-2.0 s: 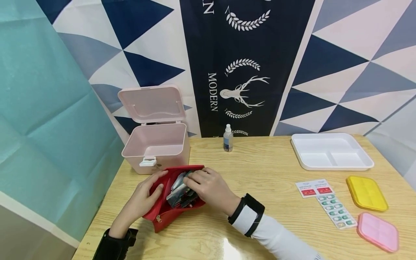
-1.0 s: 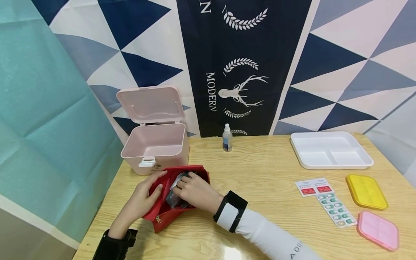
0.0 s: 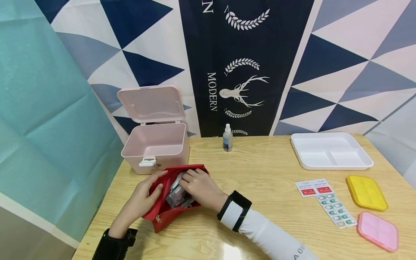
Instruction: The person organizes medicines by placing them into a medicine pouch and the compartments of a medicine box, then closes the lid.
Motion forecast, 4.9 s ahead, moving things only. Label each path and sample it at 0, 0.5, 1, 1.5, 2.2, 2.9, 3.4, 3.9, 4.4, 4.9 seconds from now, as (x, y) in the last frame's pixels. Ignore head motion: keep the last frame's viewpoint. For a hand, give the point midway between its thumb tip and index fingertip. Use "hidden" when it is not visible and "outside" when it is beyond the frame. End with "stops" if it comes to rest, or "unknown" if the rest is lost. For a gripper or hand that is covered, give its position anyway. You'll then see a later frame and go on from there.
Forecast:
small clear spray bottle: (228, 139) (228, 139) (228, 139) (228, 139) (225, 139) (226, 141) (227, 142) (229, 145) (228, 158) (212, 174)
right hand: (188, 183) (187, 182) (189, 178) (212, 150) (232, 130) (234, 132) (235, 135) (238, 139) (236, 149) (224, 167)

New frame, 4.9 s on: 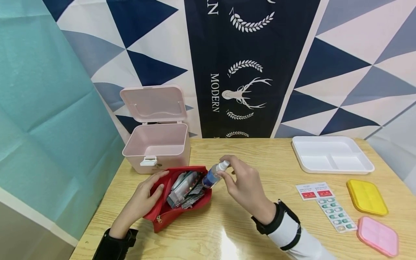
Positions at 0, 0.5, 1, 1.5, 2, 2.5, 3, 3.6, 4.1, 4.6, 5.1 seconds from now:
red zippered pouch: (177, 196) (177, 196) (178, 197) (177, 197) (177, 197) (178, 197) (178, 197) (180, 193) (182, 191) (194, 183) (206, 175)
small clear spray bottle: (214, 175) (189, 190) (178, 198) (176, 200) (177, 200) (179, 200) (180, 201) (182, 201) (181, 198) (192, 190) (206, 181)
bunch of silver blister packs: (187, 189) (187, 189) (187, 189) (187, 189) (187, 189) (187, 189) (187, 189) (194, 186) (194, 183) (204, 179) (215, 172)
left hand: (173, 179) (173, 179) (174, 180) (173, 179) (173, 180) (174, 180) (174, 183) (173, 192) (171, 190) (182, 183) (190, 176)
right hand: (226, 168) (200, 184) (188, 191) (187, 191) (190, 189) (190, 192) (200, 175) (210, 160) (212, 160) (228, 155) (241, 148)

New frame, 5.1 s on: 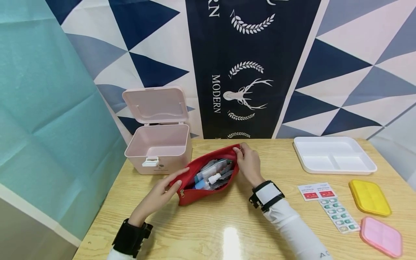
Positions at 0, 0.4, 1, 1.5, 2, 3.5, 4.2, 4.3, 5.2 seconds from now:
small clear spray bottle: (207, 181) (210, 178) (209, 176) (199, 174) (215, 172) hidden hidden hidden hidden
bunch of silver blister packs: (216, 172) (219, 167) (217, 166) (219, 163) (219, 164) (222, 164) (222, 161) (222, 161) hidden
left hand: (192, 176) (192, 170) (188, 165) (186, 168) (186, 172) (190, 180) (188, 180) (188, 180) (182, 178)
right hand: (242, 149) (242, 144) (242, 147) (207, 173) (193, 185) (205, 181) (216, 177) (217, 177) (243, 162)

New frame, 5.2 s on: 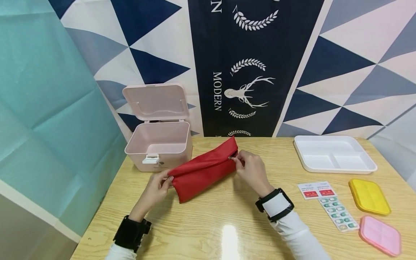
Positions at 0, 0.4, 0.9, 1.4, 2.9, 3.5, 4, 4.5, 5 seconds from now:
red zippered pouch: (204, 170) (204, 170) (205, 170) (204, 170) (190, 161) (159, 141) (150, 131) stops
left hand: (182, 176) (181, 176) (181, 175) (181, 176) (172, 176) (133, 139) (124, 123) (124, 121) (124, 120)
right hand: (243, 161) (248, 155) (249, 151) (243, 150) (227, 162) (198, 150) (189, 145) (185, 142) (186, 142)

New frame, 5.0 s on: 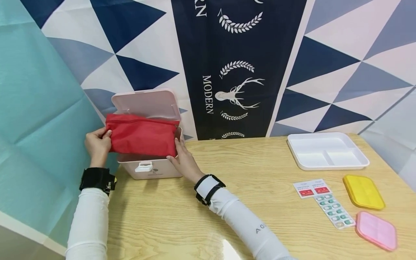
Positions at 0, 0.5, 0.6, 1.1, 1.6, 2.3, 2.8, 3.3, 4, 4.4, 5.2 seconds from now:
red zippered pouch: (142, 136) (146, 143) (146, 144) (151, 146) (152, 148) stops
white divided tray: (328, 151) (328, 151) (328, 151) (328, 151) (328, 151) (328, 151) (328, 151) (328, 151) (328, 151) (323, 151) (311, 154)
left hand: (115, 127) (125, 134) (126, 135) (145, 142) unknown

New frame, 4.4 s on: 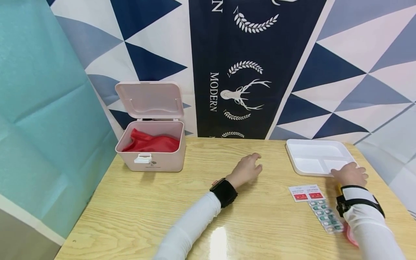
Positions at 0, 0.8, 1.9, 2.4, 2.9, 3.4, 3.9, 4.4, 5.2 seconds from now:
white divided tray: (321, 157) (309, 159) (276, 165) (256, 168) (243, 173) (238, 183) stops
left hand: (268, 160) (282, 167) (257, 167) (235, 170) (221, 173) (213, 179) (213, 181) unknown
right hand: (353, 169) (342, 171) (305, 176) (288, 180) (278, 189) (273, 197) (278, 197) (302, 194) (307, 193)

